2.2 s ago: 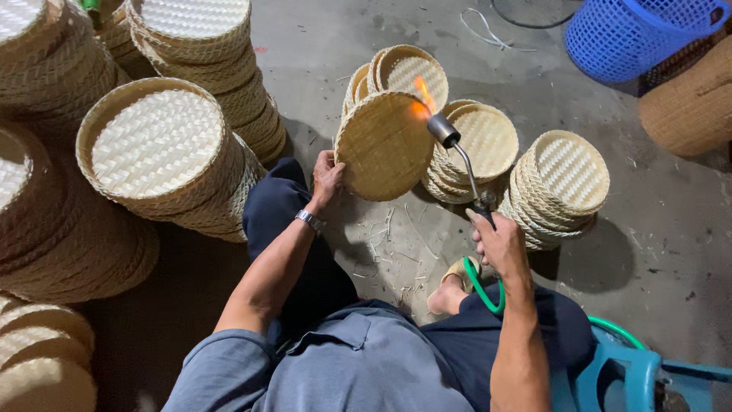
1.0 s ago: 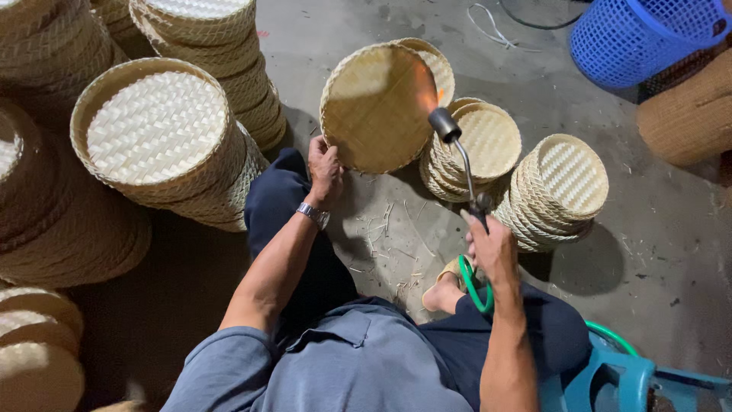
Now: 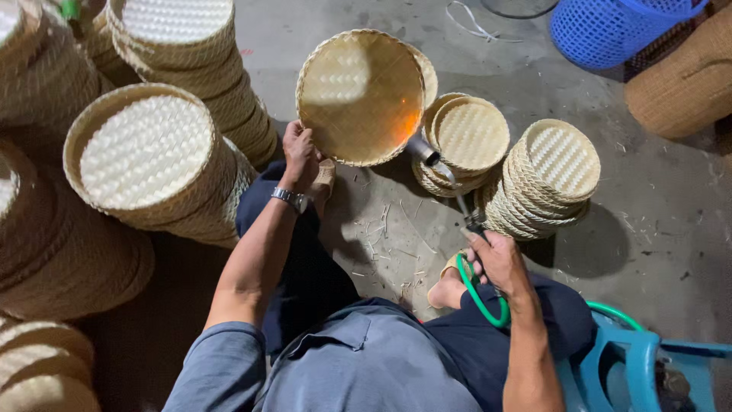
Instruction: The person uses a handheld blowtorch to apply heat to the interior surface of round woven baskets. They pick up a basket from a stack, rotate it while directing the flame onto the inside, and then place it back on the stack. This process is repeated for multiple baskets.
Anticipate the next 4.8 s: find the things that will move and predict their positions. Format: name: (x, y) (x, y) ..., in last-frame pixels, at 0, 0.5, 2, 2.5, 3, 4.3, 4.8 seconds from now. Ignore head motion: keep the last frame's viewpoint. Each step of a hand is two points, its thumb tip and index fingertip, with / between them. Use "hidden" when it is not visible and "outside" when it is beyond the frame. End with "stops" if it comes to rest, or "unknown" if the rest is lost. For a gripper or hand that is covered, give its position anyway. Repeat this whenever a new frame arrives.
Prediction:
blowtorch with green hose: (451, 183) (462, 174) (487, 165) (457, 176) (460, 174) (487, 162) (472, 166)
round woven basket: (360, 98) (366, 86) (380, 122) (365, 147) (374, 166) (364, 117) (367, 107)
left hand: (312, 124)/(312, 118) (311, 112)/(314, 105) (343, 86)/(362, 74) (369, 119)/(384, 107) (354, 135)/(363, 134) (295, 103)/(310, 95) (301, 102)/(309, 107)
right hand: (469, 234)/(472, 255) (481, 241)/(479, 259) (515, 231)/(511, 248) (485, 232)/(485, 255) (475, 222)/(477, 241) (514, 224)/(509, 241) (494, 224)/(492, 241)

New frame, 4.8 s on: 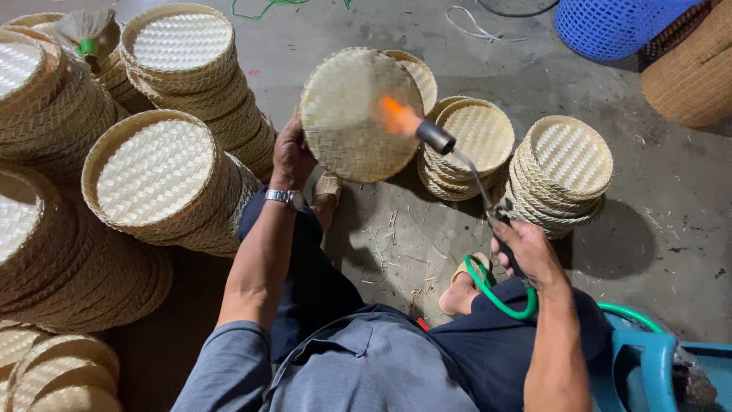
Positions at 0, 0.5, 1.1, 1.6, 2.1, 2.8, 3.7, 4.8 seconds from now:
blowtorch with green hose: (469, 167) (468, 166) (433, 179) (435, 149) (419, 170) (424, 178) (423, 175) (459, 174)
round woven basket: (361, 116) (357, 112) (352, 111) (365, 145) (354, 160) (333, 133) (323, 146) (353, 111)
left hand: (298, 115)/(304, 120) (299, 121)/(310, 108) (294, 115)/(308, 104) (335, 134)/(348, 129) (337, 136)/(353, 137) (321, 123)/(321, 115) (303, 124)/(310, 132) (306, 125)/(311, 109)
right hand: (495, 224)/(494, 241) (492, 220)/(494, 242) (466, 227)/(472, 249) (468, 204)/(474, 224) (459, 220)/(466, 236) (465, 229)/(472, 251) (460, 226)/(467, 246) (487, 226)/(488, 247)

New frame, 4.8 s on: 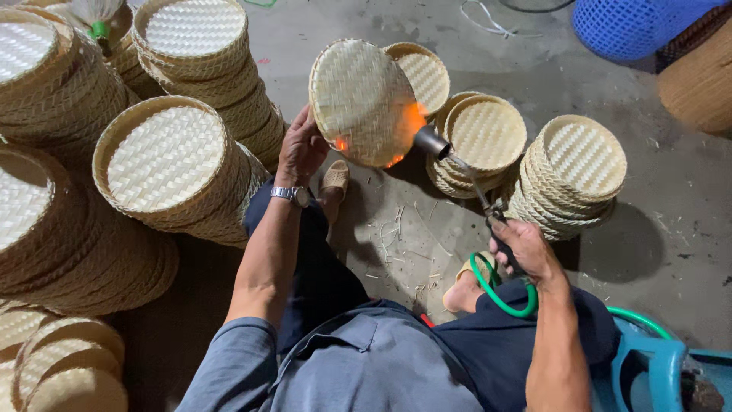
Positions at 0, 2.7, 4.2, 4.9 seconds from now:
blowtorch with green hose: (468, 172) (508, 124) (597, 103) (580, 111)
round woven basket: (363, 104) outside hidden hidden
round woven basket: (486, 135) (486, 135) (471, 128) (467, 146)
left hand: (314, 117)/(319, 101) (19, 232)/(11, 213) (436, 136)/(429, 134) (432, 161)/(431, 156)
right hand: (495, 225)/(495, 247) (492, 179)/(493, 190) (564, 167)/(560, 175) (552, 172)/(549, 182)

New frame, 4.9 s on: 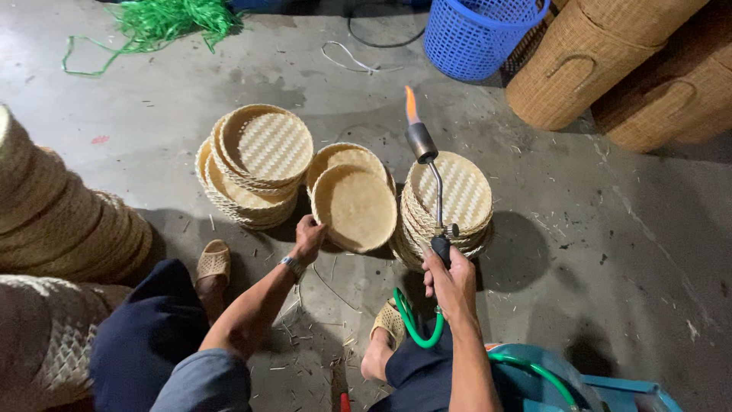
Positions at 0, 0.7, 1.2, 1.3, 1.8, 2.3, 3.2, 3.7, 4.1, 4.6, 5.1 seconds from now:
blowtorch with green hose: (438, 183) (378, 225) (286, 267) (298, 255) (317, 243) (325, 244) (326, 239) (297, 233) (296, 231) (294, 244) (289, 271)
round woven basket: (355, 207) (179, 165) (143, 171) (143, 172) (178, 179) (212, 199) (226, 229) (231, 243) (231, 245) (238, 239) (226, 215)
left hand: (326, 225)/(324, 219) (181, 231)/(167, 223) (161, 237)/(140, 224) (161, 238)/(143, 225) (173, 240)/(162, 225) (179, 247)/(175, 226) (182, 257)/(182, 236) (185, 261)/(184, 243) (181, 254)/(186, 242) (192, 257)/(190, 237) (204, 263)/(197, 250)
right hand: (425, 250)/(426, 257) (384, 300)/(383, 304) (319, 338)/(335, 334) (327, 328)/(344, 332) (339, 313)/(355, 319) (351, 311)/(366, 323) (354, 302)/(368, 316) (335, 293)/(351, 309) (332, 289)/(345, 300) (321, 303)/(337, 314) (313, 342)/(323, 340)

